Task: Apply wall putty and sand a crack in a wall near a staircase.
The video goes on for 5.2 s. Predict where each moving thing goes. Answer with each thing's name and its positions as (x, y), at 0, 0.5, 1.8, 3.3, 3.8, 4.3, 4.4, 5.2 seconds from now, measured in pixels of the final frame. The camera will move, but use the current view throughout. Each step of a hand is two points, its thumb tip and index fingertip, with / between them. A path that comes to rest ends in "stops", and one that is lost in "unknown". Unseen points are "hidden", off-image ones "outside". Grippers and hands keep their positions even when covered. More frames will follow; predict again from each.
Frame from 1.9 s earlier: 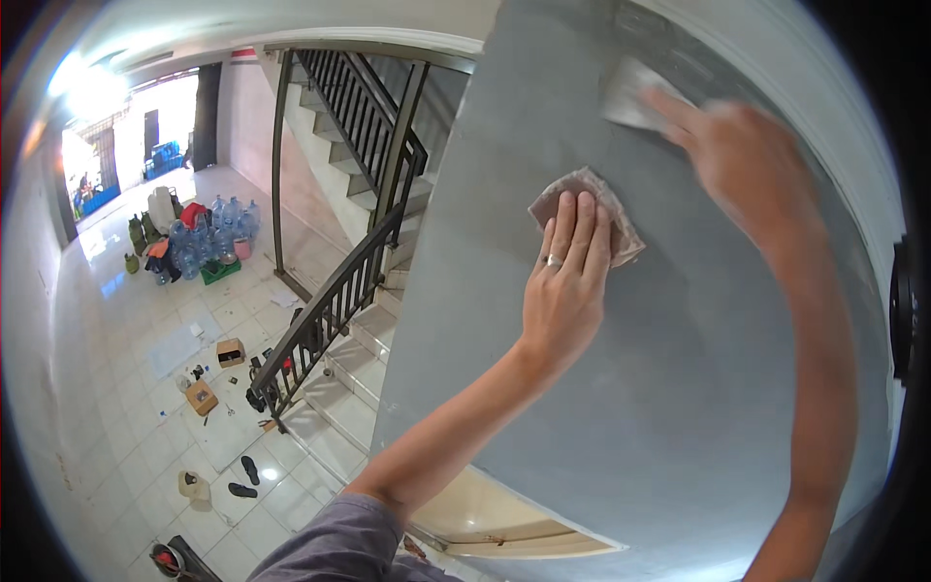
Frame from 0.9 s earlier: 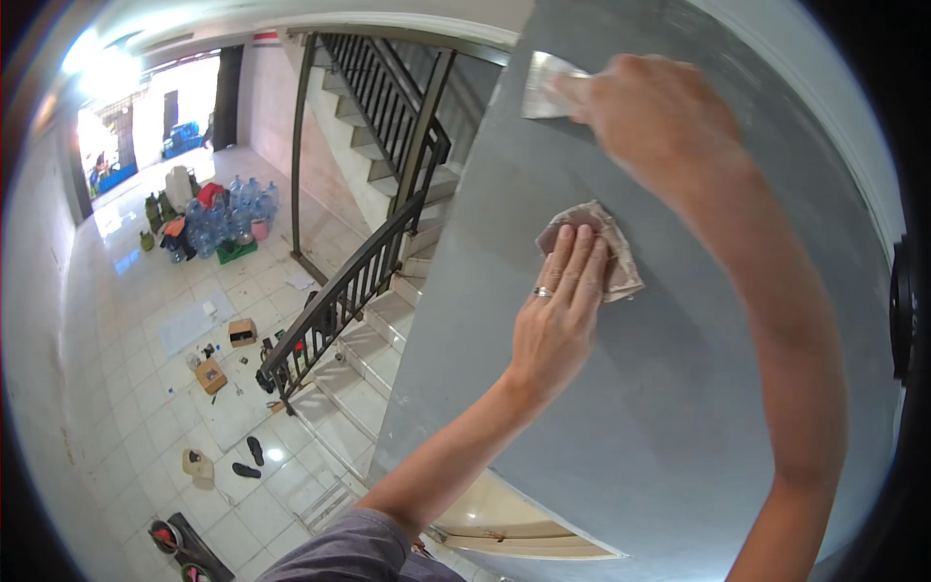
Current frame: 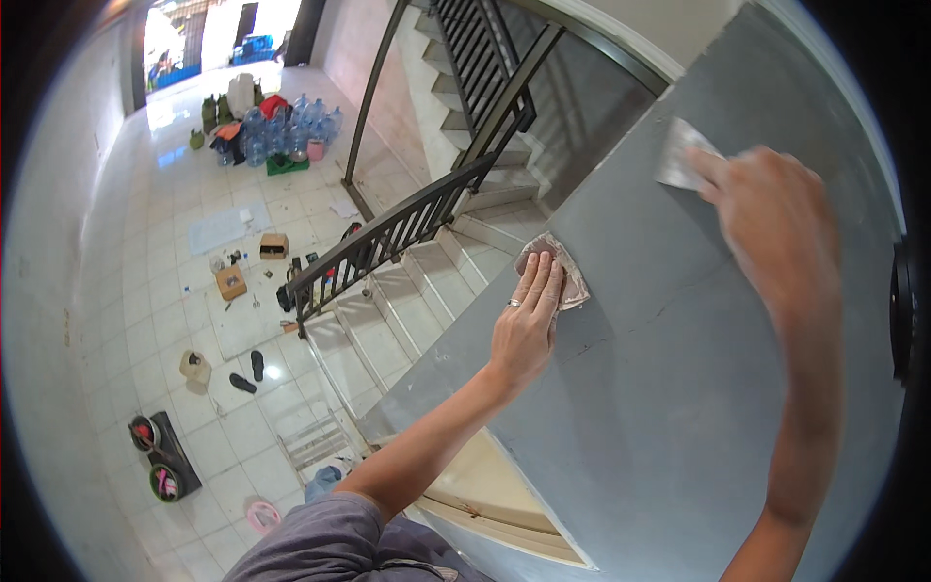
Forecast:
folded brown sandpaper: (553, 272) (539, 282) (519, 304) (513, 311) (557, 240) (534, 232) (537, 231) (614, 102)
metal putty knife: (691, 160) (670, 188) (658, 185) (611, 201) (678, 370) (611, 445) (584, 450) (528, 458)
left hand: (546, 306)/(557, 262) (534, 316)/(546, 273) (517, 332)/(522, 293) (512, 339)/(515, 299) (554, 274)/(565, 226) (535, 245)/(545, 204) (531, 250)/(538, 208) (616, 104)/(622, 90)
right hand: (708, 174)/(703, 176) (685, 196)/(683, 203) (684, 191)/(669, 183) (618, 213)/(607, 209) (673, 406)/(685, 369) (606, 472)/(621, 446) (581, 477)/(596, 449) (526, 484)/(538, 458)

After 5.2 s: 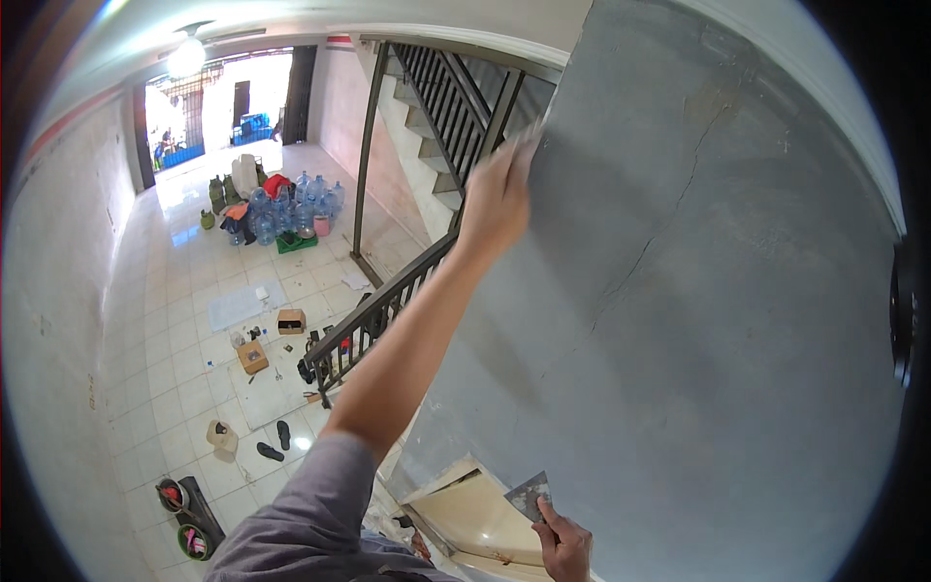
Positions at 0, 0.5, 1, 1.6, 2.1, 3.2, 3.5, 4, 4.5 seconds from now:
folded brown sandpaper: (529, 145) (554, 196) (584, 134) (606, 89) (641, 27) (803, 141) (873, 250) (625, 55) (608, 56)
metal putty knife: (534, 501) (530, 503) (537, 502) (540, 509) (538, 500) (760, 464) (805, 477) (853, 234) (839, 201)
left hand: (529, 148)/(537, 130) (545, 212)/(556, 166) (579, 165)/(585, 117) (610, 116)/(607, 71) (665, 59)/(669, 17) (809, 188)/(826, 152) (847, 256)/(873, 245) (599, 79)/(623, 47) (594, 84)/(614, 55)
right hand: (536, 525)/(543, 499) (530, 530)/(538, 507) (538, 524)/(546, 500) (539, 528)/(551, 504) (542, 521)/(553, 500) (736, 496)/(762, 476) (779, 507)/(813, 485) (867, 279)/(864, 224) (867, 249)/(856, 201)

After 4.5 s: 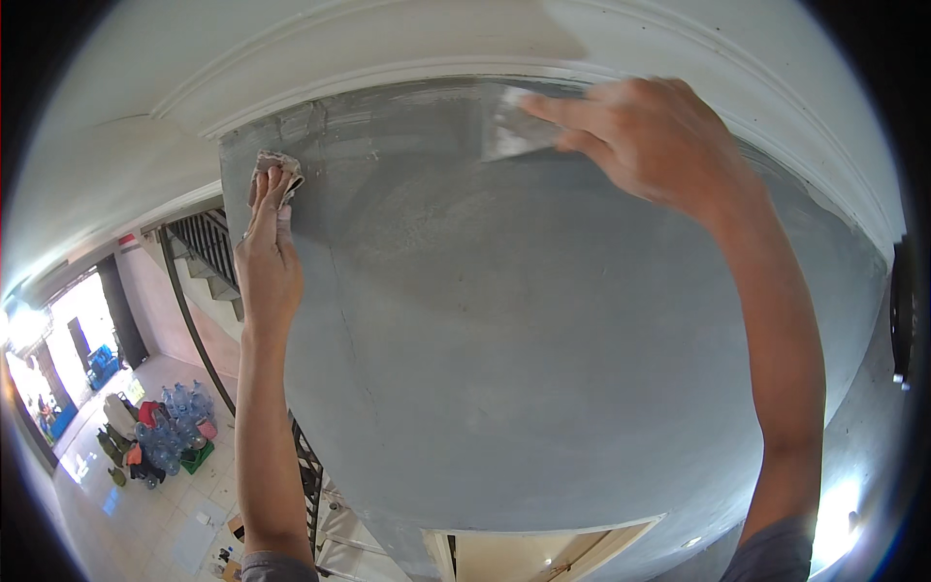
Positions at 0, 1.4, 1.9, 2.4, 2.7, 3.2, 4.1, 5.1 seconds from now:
folded brown sandpaper: (278, 178) (312, 219) (407, 257) (374, 289) (341, 305) (321, 271) (749, 169) (764, 154)
metal putty knife: (524, 124) (527, 78) (402, 116) (377, 135) (399, 136) (377, 141) (759, 340) (678, 431)
left hand: (279, 210)/(283, 172) (315, 257)/(328, 215) (396, 289)/(416, 250) (385, 319)/(388, 278) (359, 336)/(360, 297) (336, 311)/(321, 257) (752, 200)/(759, 166) (769, 172)/(771, 150)
right hand: (580, 132)/(543, 106) (574, 75)/(528, 56) (454, 107)/(416, 87) (418, 134)/(389, 113) (434, 129)/(429, 115) (408, 123)/(411, 125) (749, 372)/(763, 342) (679, 457)/(686, 431)

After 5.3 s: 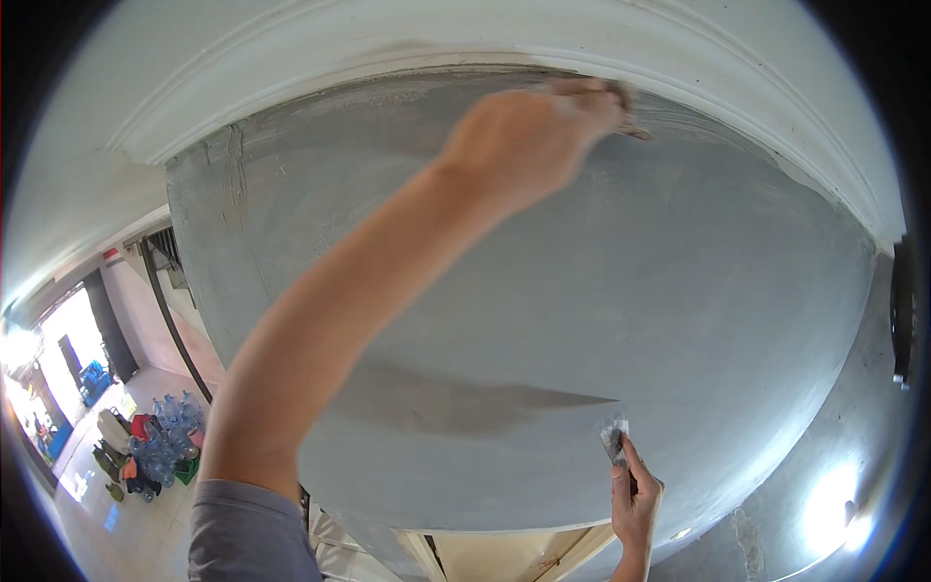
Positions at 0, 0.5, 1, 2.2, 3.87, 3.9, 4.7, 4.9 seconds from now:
folded brown sandpaper: (611, 108) (536, 104) (212, 168) (578, 135) (361, 400) (351, 402) (371, 415) (335, 419)
metal putty knife: (617, 439) (632, 445) (582, 425) (609, 435) (280, 218) (297, 226) (290, 269) (390, 318)
left hand: (575, 123)/(601, 104) (539, 124)/(556, 97) (218, 200)/(228, 148) (580, 173)/(590, 110) (373, 422)/(356, 386) (362, 424)/(344, 388) (380, 436)/(363, 402) (354, 440)/(331, 406)
right hand: (615, 467)/(622, 440) (630, 474)/(637, 442) (580, 454)/(592, 414) (609, 466)/(614, 433) (352, 230)/(296, 210) (359, 244)/(302, 222) (351, 303)/(311, 274) (422, 348)/(381, 318)

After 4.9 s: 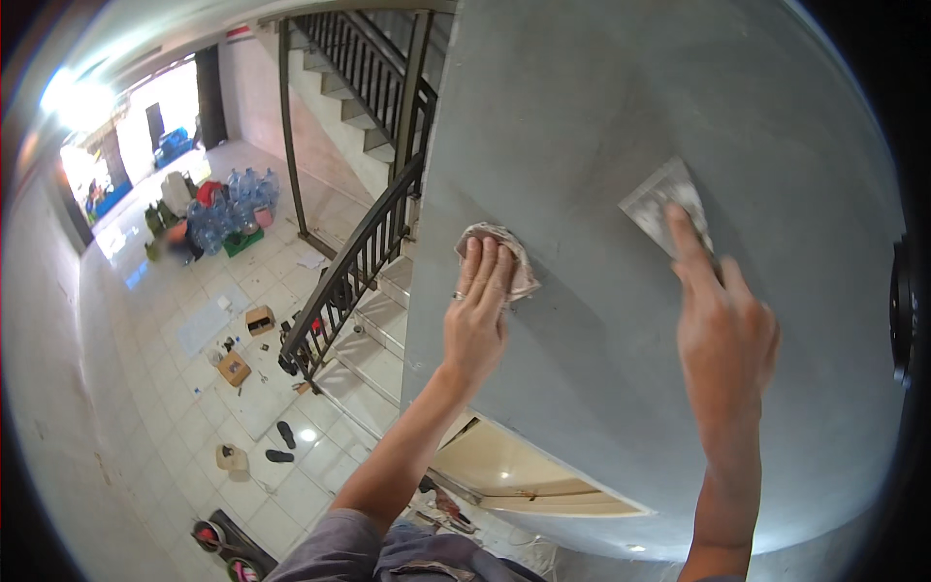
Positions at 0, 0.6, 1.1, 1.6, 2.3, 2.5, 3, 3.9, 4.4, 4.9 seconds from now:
folded brown sandpaper: (498, 260) (514, 315) (475, 426) (491, 432) (515, 432) (519, 434) (568, 445) (578, 462) (587, 469) (583, 476)
metal putty knife: (669, 208) (601, 192) (490, 381) (497, 386) (474, 381) (487, 378) (521, 304) (546, 303) (541, 314) (548, 277)
left hand: (501, 292)/(507, 246) (517, 338)/(526, 303) (452, 416)/(471, 413) (450, 406)/(472, 411) (494, 401)/(505, 402) (495, 402)/(504, 412) (510, 316)/(510, 325) (555, 319)/(533, 265) (545, 337)/(530, 290) (553, 304)/(537, 256)
right hand: (680, 257)/(661, 201) (623, 255)/(608, 199) (498, 414)/(493, 383) (493, 429)/(494, 421) (529, 423)/(514, 417) (525, 431)/(518, 417) (579, 444)/(575, 435) (587, 457)/(582, 457) (593, 465)/(592, 461) (589, 469)/(587, 469)

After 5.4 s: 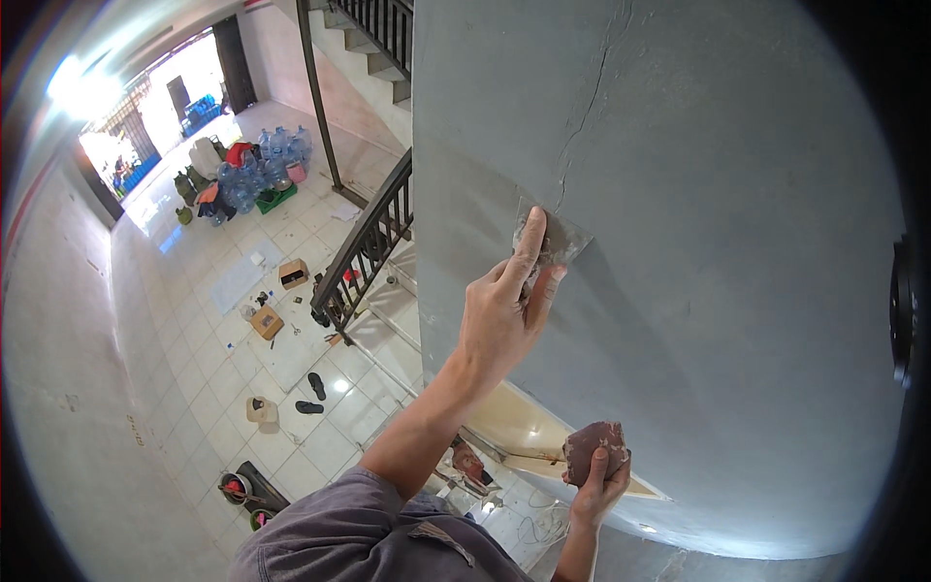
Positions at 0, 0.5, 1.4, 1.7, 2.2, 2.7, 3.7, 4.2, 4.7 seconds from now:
folded brown sandpaper: (595, 453) (588, 455) (591, 445) (588, 443) (585, 439) (581, 443) (566, 432) (584, 433) (566, 425)
metal putty knife: (548, 240) (584, 160) (574, 111) (592, 5) (595, 38) (596, 85) hidden outside hidden
left hand: (556, 272)/(537, 210) (577, 208)/(562, 138) (584, 148)/(559, 74) (598, 62)/outside (607, 89)/(573, 15) (615, 98)/(575, 27) unknown
right hand: (604, 450)/(602, 449) (594, 446)/(599, 442) (597, 442)/(597, 440) (596, 440)/(592, 441) (591, 434)/(588, 431) (587, 435)/(585, 431) (572, 427)/(573, 423) (588, 425)/(586, 424) (575, 418)/(573, 416)

